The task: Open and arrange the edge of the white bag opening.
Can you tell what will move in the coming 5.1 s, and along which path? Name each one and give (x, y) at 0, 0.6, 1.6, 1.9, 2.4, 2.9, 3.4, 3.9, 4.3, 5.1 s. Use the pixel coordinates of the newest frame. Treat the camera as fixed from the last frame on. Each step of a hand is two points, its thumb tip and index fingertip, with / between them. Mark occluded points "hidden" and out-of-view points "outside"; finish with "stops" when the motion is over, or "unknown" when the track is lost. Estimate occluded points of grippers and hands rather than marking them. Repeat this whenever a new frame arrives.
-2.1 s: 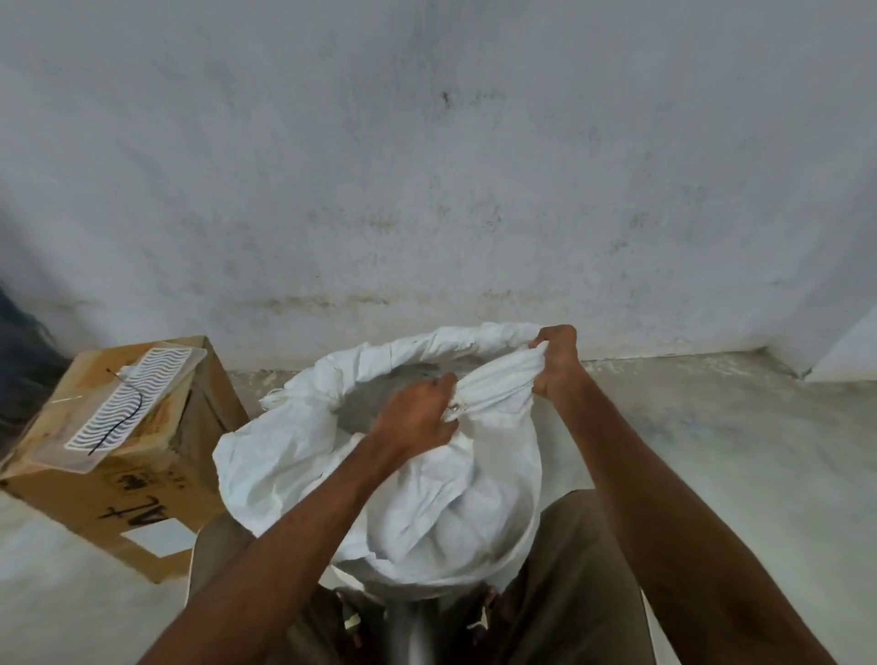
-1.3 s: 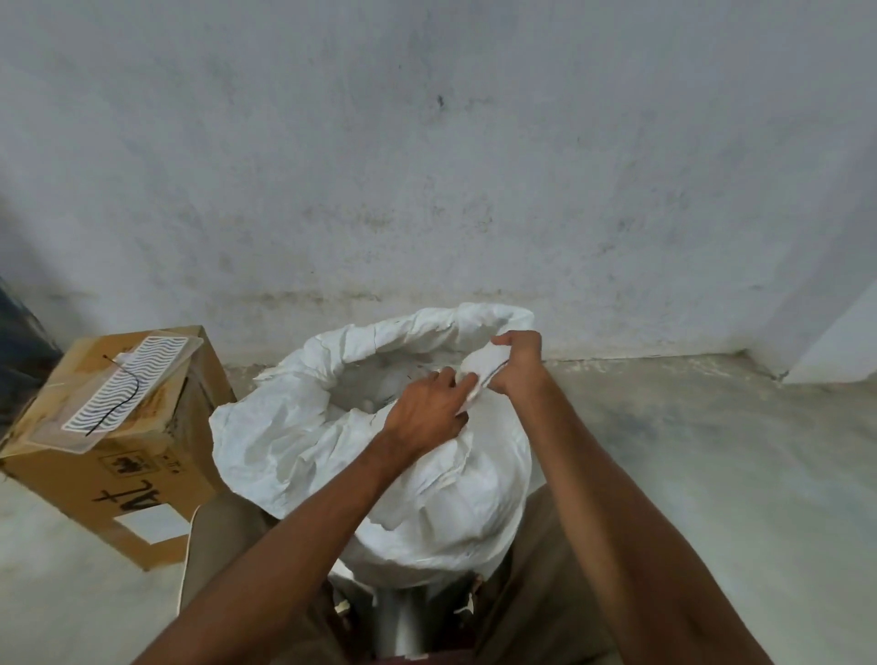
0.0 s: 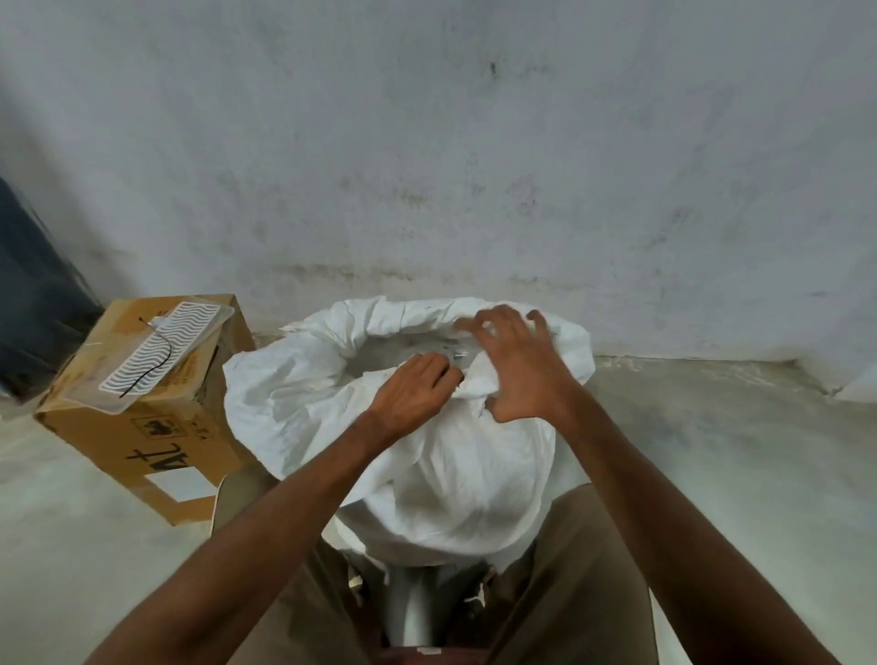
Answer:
large white woven sack with blue print: (425, 446) (424, 448) (423, 457) (424, 465) (425, 469) (419, 460) (418, 443) (429, 432) (438, 430) (439, 433)
left hand: (433, 370)/(450, 372) (405, 414)/(435, 386) (401, 404)/(427, 377) (401, 419)/(434, 403) (422, 446)/(422, 418) (398, 452)/(424, 394) (330, 391)/(344, 383) (331, 403)/(328, 355) (319, 374)/(317, 381) (320, 360)/(288, 379)
right hand: (492, 408)/(465, 335) (486, 420)/(484, 375) (480, 434)/(466, 411) (459, 437)/(470, 414) (479, 439)/(468, 424) (446, 445)/(463, 430) (426, 437)/(423, 399) (375, 410)/(379, 398) (377, 431)/(364, 406) (358, 429)/(344, 398)

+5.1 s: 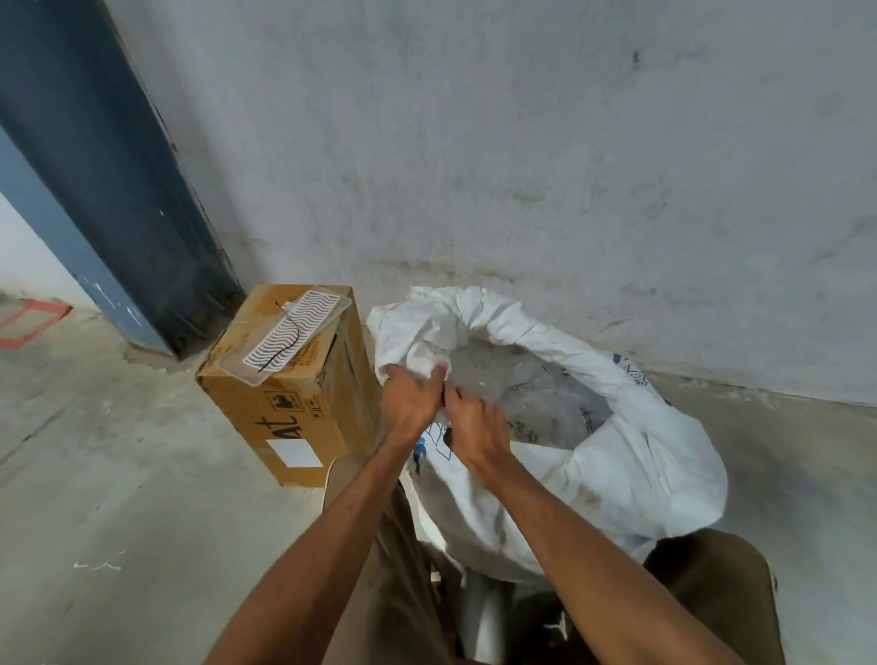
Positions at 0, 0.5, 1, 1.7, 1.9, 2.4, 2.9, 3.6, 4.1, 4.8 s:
large white woven sack with blue print: (548, 452) (566, 454) (561, 449) (567, 457) (562, 453) (558, 460) (535, 456) (558, 455) (534, 450) (537, 450)
left hand: (435, 361)/(401, 375) (428, 370)/(448, 386) (436, 366)/(404, 353) (450, 354)/(432, 370) (429, 347)/(419, 356) (434, 356)/(441, 365) (448, 380)/(449, 370) (459, 339)/(462, 340) (506, 348)/(533, 295) (538, 354)/(554, 299)
right hand: (463, 434)/(452, 400) (423, 433)/(451, 397) (441, 427)/(443, 398) (450, 427)/(446, 411) (423, 433)/(432, 419) (489, 369)/(476, 314) (516, 346)/(508, 340) (508, 340)/(530, 300) (534, 350)/(534, 326) (573, 353)/(586, 344)

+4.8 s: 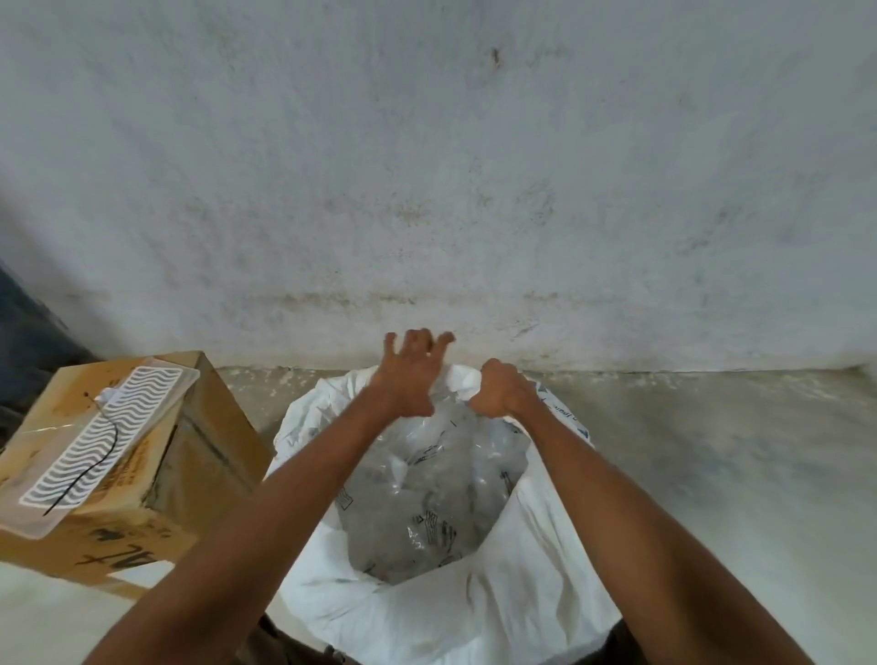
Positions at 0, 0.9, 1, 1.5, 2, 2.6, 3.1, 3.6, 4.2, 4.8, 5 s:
large white woven sack with blue print: (445, 535) (444, 538) (444, 549) (440, 538) (437, 544) (447, 545) (444, 552) (435, 557) (435, 612) (434, 625) (432, 612)
left hand: (433, 411)/(443, 341) (482, 426)/(509, 373) (498, 429)/(506, 389) (508, 431)/(525, 372) (537, 424)/(537, 394) (554, 446)/(555, 434) (594, 444)/(580, 395) (503, 491)/(529, 480) (524, 581)/(516, 523) (471, 570)/(499, 574) (480, 644)/(498, 577)
right hand: (472, 404)/(485, 389) (521, 434)/(522, 414) (519, 441)/(520, 424) (539, 445)/(547, 426) (535, 465)/(587, 443) (553, 459)/(549, 452) (584, 450)/(560, 445) (592, 424)/(602, 423) (570, 535)/(565, 523) (518, 598)/(507, 552) (542, 590)/(526, 575)

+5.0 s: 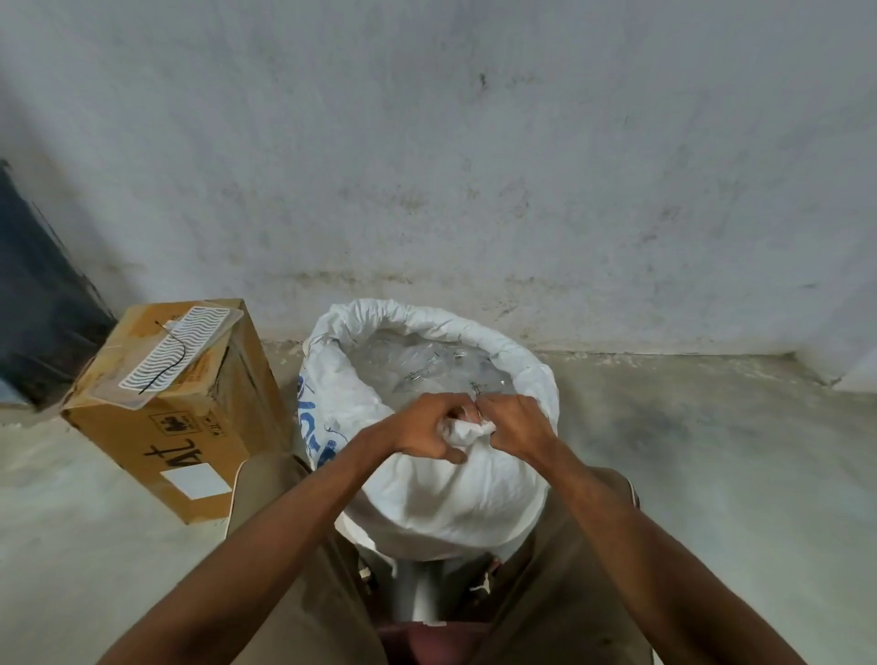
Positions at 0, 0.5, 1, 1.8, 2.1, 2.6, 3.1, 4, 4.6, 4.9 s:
large white woven sack with blue print: (428, 446) (431, 436) (428, 433) (426, 425) (431, 430) (437, 426) (433, 419) (434, 414) (436, 422) (437, 423)
left hand: (459, 458)/(473, 417) (400, 451)/(419, 436) (382, 463)/(409, 432) (389, 464)/(391, 433) (348, 414)/(344, 434) (336, 422)/(356, 419) (335, 379)/(335, 402) (327, 363)/(316, 390) (314, 395)/(335, 401) (314, 383)/(333, 395)
right hand: (503, 438)/(492, 425) (455, 480)/(467, 431) (471, 465)/(453, 453) (404, 459)/(409, 441) (418, 489)/(410, 467) (362, 470)/(373, 431) (372, 457)/(363, 447) (342, 432)/(342, 430) (363, 390)/(351, 366) (361, 368)/(348, 339)

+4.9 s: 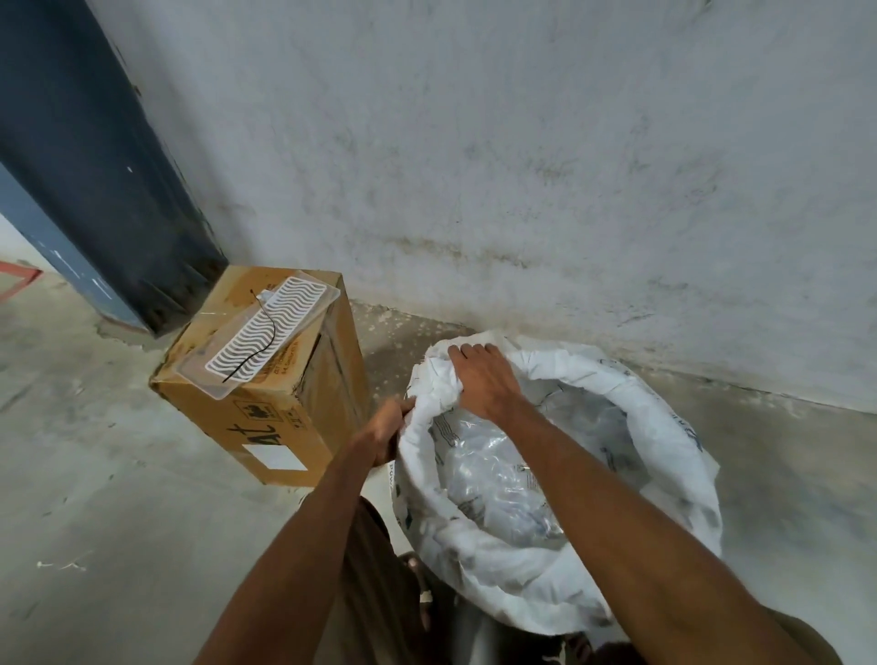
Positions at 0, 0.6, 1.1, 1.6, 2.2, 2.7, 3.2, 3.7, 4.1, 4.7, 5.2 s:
large white woven sack with blue print: (552, 487) (559, 487) (550, 485) (547, 482) (549, 488) (549, 485) (547, 486) (547, 483) (536, 487) (563, 516) (547, 522)
left hand: (408, 400)/(427, 416) (449, 397)/(446, 352) (465, 393)/(458, 336) (503, 370)/(489, 366) (576, 386)/(572, 357) (581, 404)/(592, 352) (634, 413)/(633, 390) (627, 440)/(679, 416) (654, 452)/(654, 430) (695, 602)/(684, 483) (635, 567)/(658, 543)
right hand: (465, 390)/(454, 351) (484, 385)/(477, 380) (512, 379)/(523, 364) (551, 392)/(552, 343) (586, 396)/(587, 375) (627, 419)/(640, 408) (647, 442)/(676, 407) (655, 454)/(652, 447) (649, 483)/(719, 482) (731, 459)/(725, 470) (685, 489)/(712, 540)

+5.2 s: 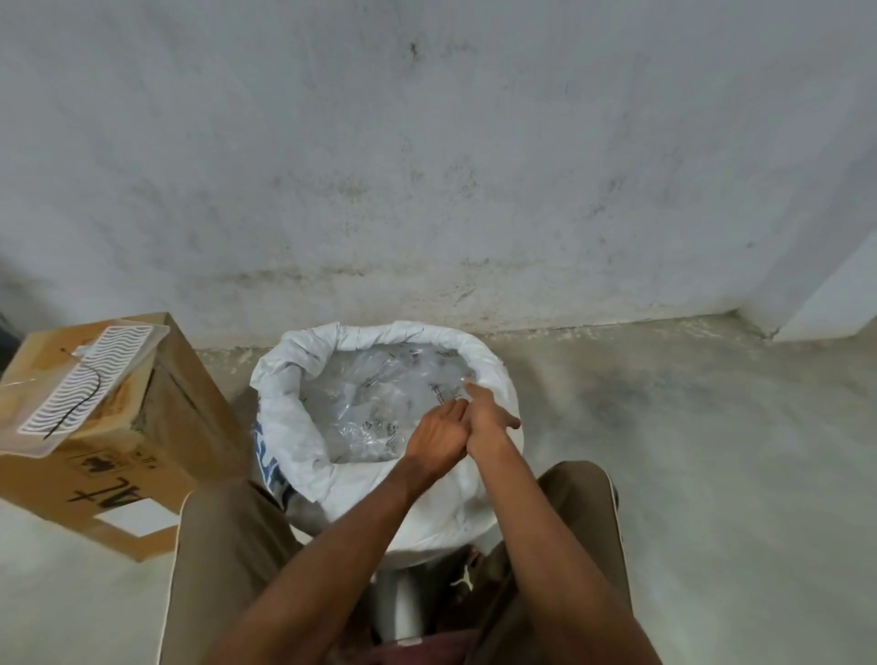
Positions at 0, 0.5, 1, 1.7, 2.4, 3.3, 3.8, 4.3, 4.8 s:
left hand: (457, 453)/(465, 428) (394, 507)/(402, 475) (386, 501)/(402, 497) (371, 506)/(377, 482) (359, 511)/(386, 465) (354, 524)/(375, 511) (350, 481)/(316, 464) (348, 476)/(317, 449) (343, 469)/(323, 430)
right hand: (463, 380)/(501, 414) (485, 424)/(469, 425) (464, 503)/(441, 433) (433, 527)/(430, 489) (436, 507)/(424, 492) (412, 510)/(399, 480) (428, 536)/(410, 509) (458, 462)/(472, 440) (456, 444)/(469, 418)

